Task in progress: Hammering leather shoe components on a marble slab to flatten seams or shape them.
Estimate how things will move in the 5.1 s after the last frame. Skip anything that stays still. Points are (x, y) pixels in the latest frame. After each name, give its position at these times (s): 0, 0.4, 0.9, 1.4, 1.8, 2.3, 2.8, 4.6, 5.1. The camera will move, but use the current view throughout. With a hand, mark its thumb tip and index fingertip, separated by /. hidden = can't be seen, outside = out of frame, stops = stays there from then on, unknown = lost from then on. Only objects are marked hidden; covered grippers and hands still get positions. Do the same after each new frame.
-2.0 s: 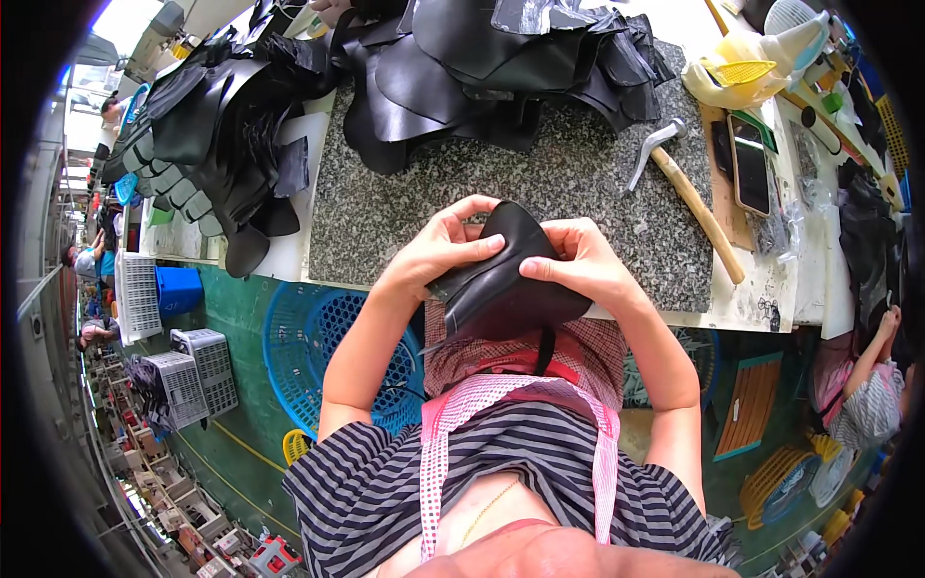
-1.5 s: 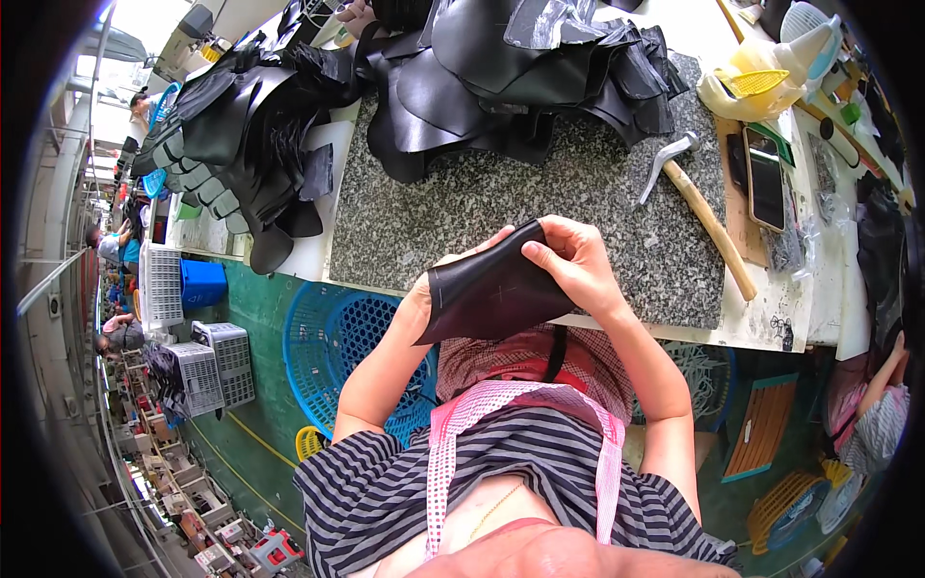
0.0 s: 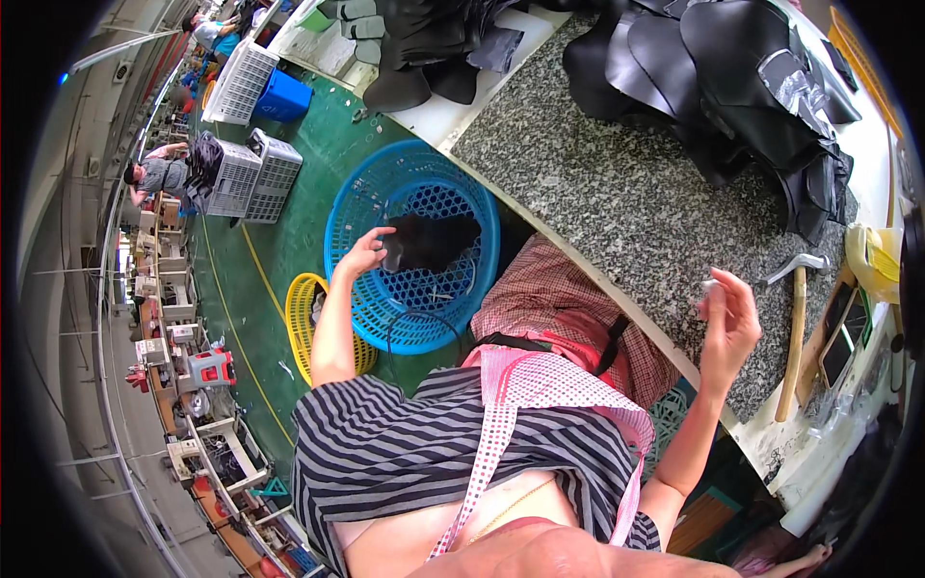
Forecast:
black leather shoe upper: hidden hidden (759, 94) (669, 327) (664, 308) (659, 306) (660, 306) (661, 300) (656, 293)
hammer with wooden handle: (796, 321) (794, 312) (792, 304) (814, 336) (717, 360) (718, 353) (730, 340) (729, 326) (706, 331)
left hand: (385, 258)/(392, 235) (512, 109)/(520, 102) (768, 60)/(795, 66) (717, 265)/(737, 240) (692, 270)/(712, 264) (682, 276)/(688, 254) (684, 278)/(689, 254) (652, 269)/(661, 249) (648, 262)/(661, 251)
right hand: (714, 288)/(713, 271) (785, 350)/(804, 340) (781, 329)/(797, 323) (803, 334)/(803, 331) (706, 369)/(713, 357) (705, 363)/(716, 343) (723, 345)/(730, 347) (710, 330)/(725, 334) (690, 335)/(705, 339)

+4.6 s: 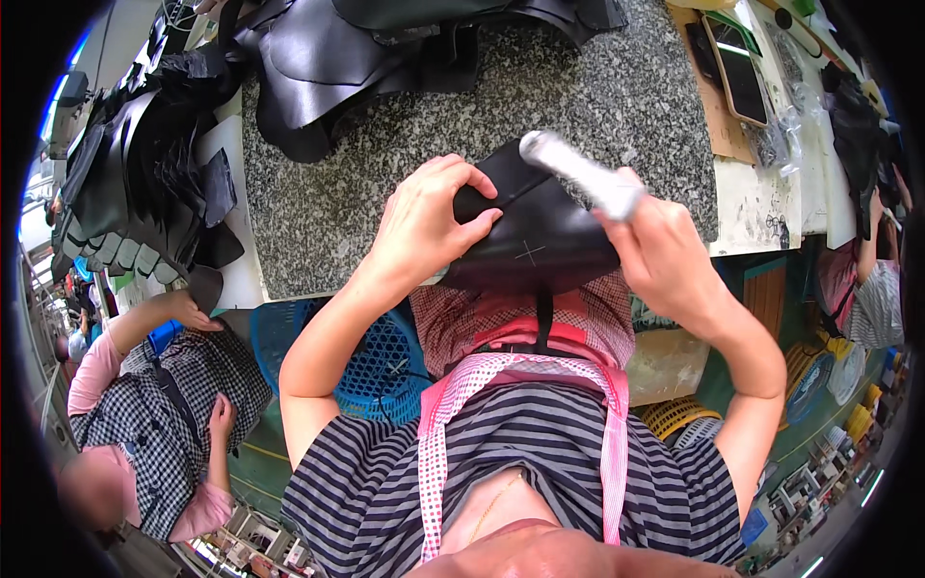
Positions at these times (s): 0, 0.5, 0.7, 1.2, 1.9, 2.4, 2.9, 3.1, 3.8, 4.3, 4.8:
black leather shoe upper: (528, 231) (516, 232) (517, 232) (543, 227) (583, 217) (579, 219) (578, 220) (576, 220) (576, 221) (597, 218) (606, 205)
hammer with wooden handle: (607, 199) (592, 219) (601, 222) (655, 195) (631, 218) (658, 215) (615, 223) (619, 216) (616, 213) (667, 247) (632, 256)
left hand: (493, 216)/(482, 193) (483, 216)/(483, 196) (485, 217)/(485, 192) (506, 220)/(505, 197) (525, 222)/(516, 196) (526, 218)/(516, 188) (510, 224)/(515, 204) (516, 218)/(515, 200) (520, 218)/(512, 188) (539, 218)/(539, 205) (537, 235)/(532, 213)
right hand: (592, 220)/(612, 205) (583, 236)/(601, 222) (584, 236)/(600, 216) (632, 213)/(639, 208) (624, 240)/(635, 220) (626, 236)/(640, 215) (605, 246)/(618, 228) (611, 237)/(622, 221) (609, 241)/(626, 226) (647, 264)/(650, 251) (628, 280)/(633, 257)

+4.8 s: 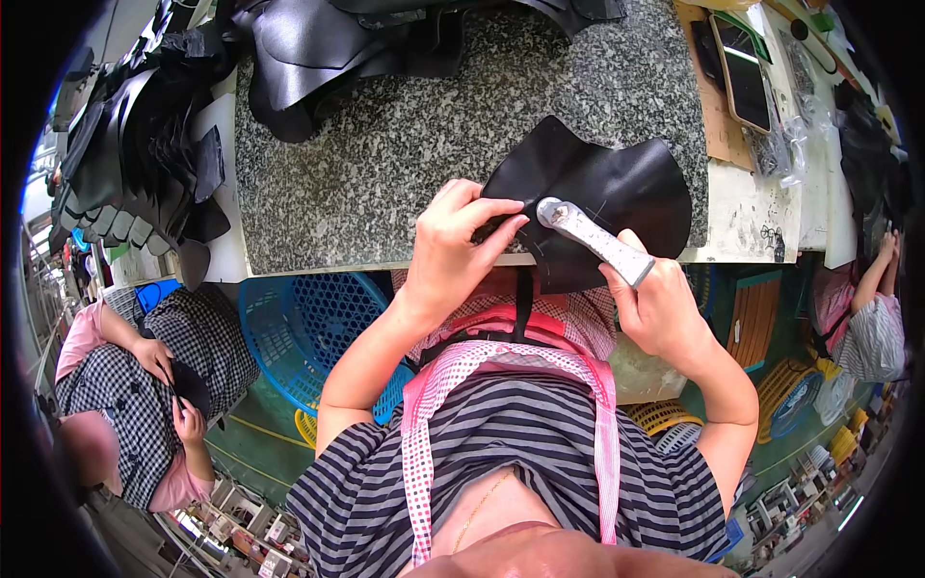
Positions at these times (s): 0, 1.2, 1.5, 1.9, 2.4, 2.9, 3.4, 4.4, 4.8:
black leather shoe upper: (590, 199) (581, 211) (580, 212) (588, 206) (586, 204) (587, 202) (591, 199) (582, 212) (491, 229)
hammer with wooden handle: (614, 254) (628, 228) (645, 248) (614, 265) (606, 259) (575, 264) (576, 258) (619, 201) (660, 94)
left hand: (516, 225)/(512, 203) (514, 223)/(499, 196) (515, 223)/(502, 198) (511, 224)/(508, 205) (510, 233)/(509, 197) (513, 236)/(512, 190) (521, 236)/(514, 182) (539, 233)/(530, 180) (454, 174)/(443, 172)
right hand: (608, 279)/(615, 256) (612, 234)/(630, 217) (616, 264)/(624, 242) (612, 284)/(619, 262) (620, 272)/(630, 257) (593, 275)/(602, 257) (583, 271)/(601, 257) (635, 231)/(622, 194) (656, 119)/(662, 95)

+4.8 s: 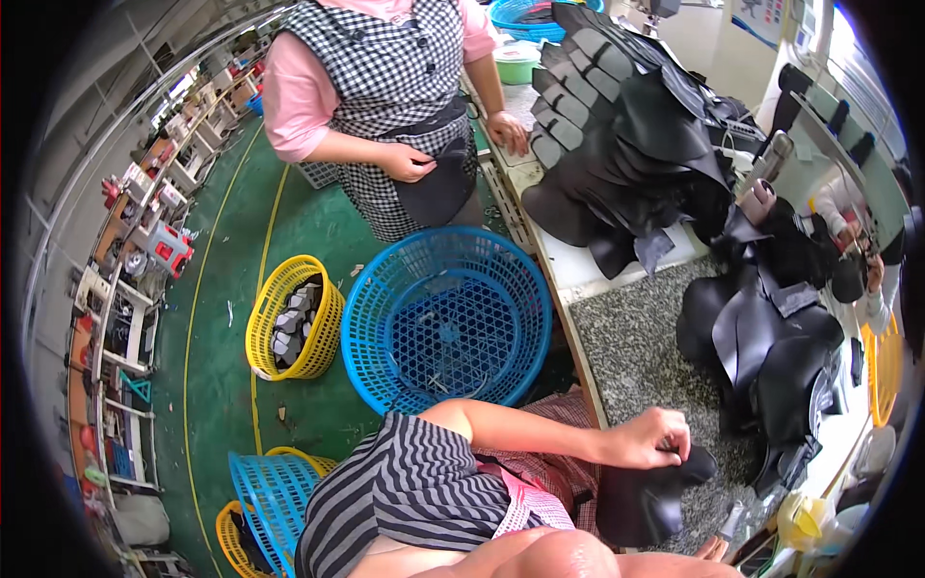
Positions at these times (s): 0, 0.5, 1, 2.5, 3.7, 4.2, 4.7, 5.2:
black leather shoe upper: (647, 494) (630, 437) (630, 425) (558, 413) (496, 355) (455, 349) (455, 349) hidden
black leather shoe upper: hidden hidden hidden (792, 380) (792, 380) (792, 380) (771, 376) (659, 451)
hammer with wooden handle: (727, 535) (731, 510) (718, 518) stops
left hand: (676, 462)/(679, 457) (631, 397)/(623, 392) (612, 393)/(606, 380) (610, 372)/(608, 386) (501, 315)/(516, 319) (584, 300)/(587, 296) (722, 391)/(731, 375) (672, 436)/(695, 406)
right hand: (706, 540)/(718, 535) (694, 499)/(732, 481) (625, 433)/(638, 419) (605, 405)/(606, 398) (622, 389)/(622, 383) (672, 418)/(677, 410) (768, 407)/(788, 383) (640, 515)/(637, 490)

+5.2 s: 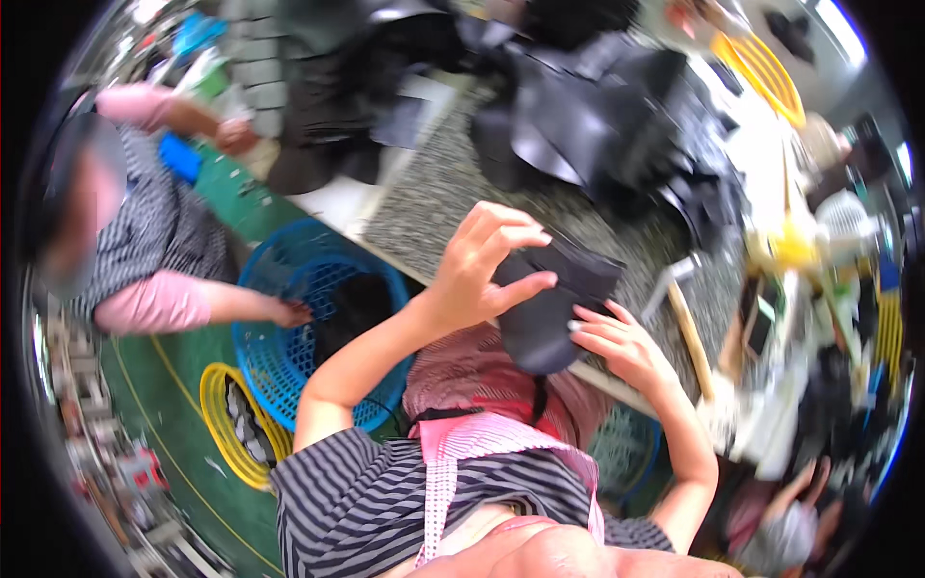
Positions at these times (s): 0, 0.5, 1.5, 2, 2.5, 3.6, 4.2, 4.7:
black leather shoe upper: (554, 301) (585, 326) (573, 339) (574, 338) (572, 335) (565, 328) (570, 331) (601, 347)
hammer with wooden handle: (685, 321) (692, 317) (645, 356) (674, 333) (640, 334) (621, 338) (657, 333) (688, 335)
left hand: (549, 280)/(544, 238) (583, 296)/(602, 278) (570, 312)/(568, 295) (568, 313)/(565, 295) (558, 318)/(557, 296) (540, 320)/(540, 301) (537, 321)/(535, 308) (571, 331)/(571, 317)
right hand: (603, 355)/(576, 338) (674, 324)/(693, 300) (617, 373)/(617, 363) (646, 347)/(646, 339) (608, 356)/(619, 345) (590, 356)/(603, 347) (606, 350)/(618, 339) (660, 346)/(664, 341)

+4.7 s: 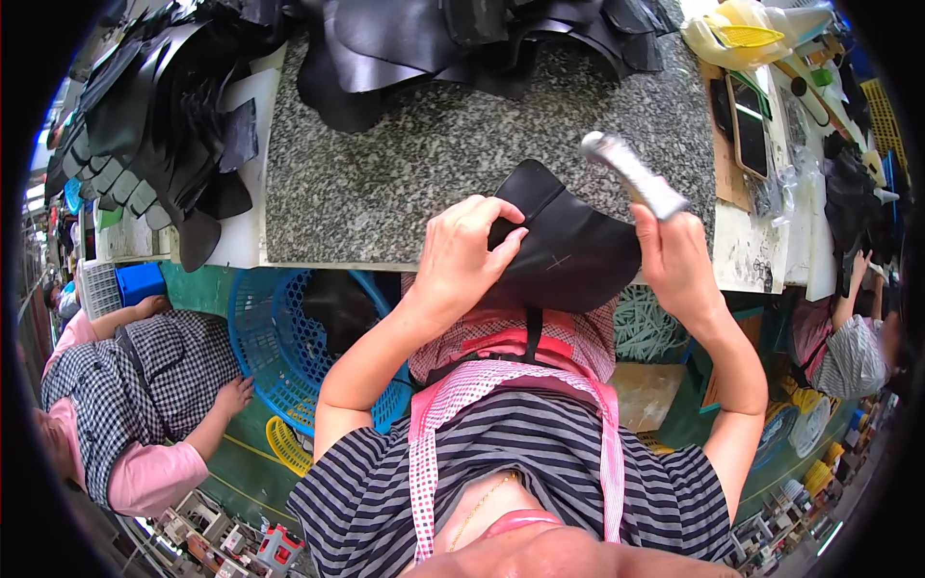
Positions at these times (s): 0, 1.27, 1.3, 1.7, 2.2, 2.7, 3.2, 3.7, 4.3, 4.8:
black leather shoe upper: (556, 243) (559, 241) (560, 240) (580, 242) (576, 240) (575, 240) (572, 236) (570, 237) (573, 236) (584, 242)
hammer with wooden handle: (650, 195) (614, 230) (620, 227) (612, 231) (614, 225) (628, 230) (607, 238) (605, 234) (600, 243) (663, 233)
left hand: (519, 235)/(511, 218) (522, 226)/(512, 208) (523, 226)/(514, 207) (527, 239)/(535, 221) (529, 242)/(521, 210) (531, 241)/(524, 207) (510, 243)/(527, 228) (518, 230)/(518, 212) (519, 233)/(514, 213) (540, 241)/(536, 222)
right hand: (633, 208)/(636, 199) (605, 252)/(610, 233) (608, 251)/(613, 228) (601, 249)/(606, 228) (602, 246)/(608, 226) (616, 243)/(631, 233) (596, 257)/(601, 237) (596, 255)/(603, 237) (594, 258)/(607, 247) (639, 255)/(646, 234)

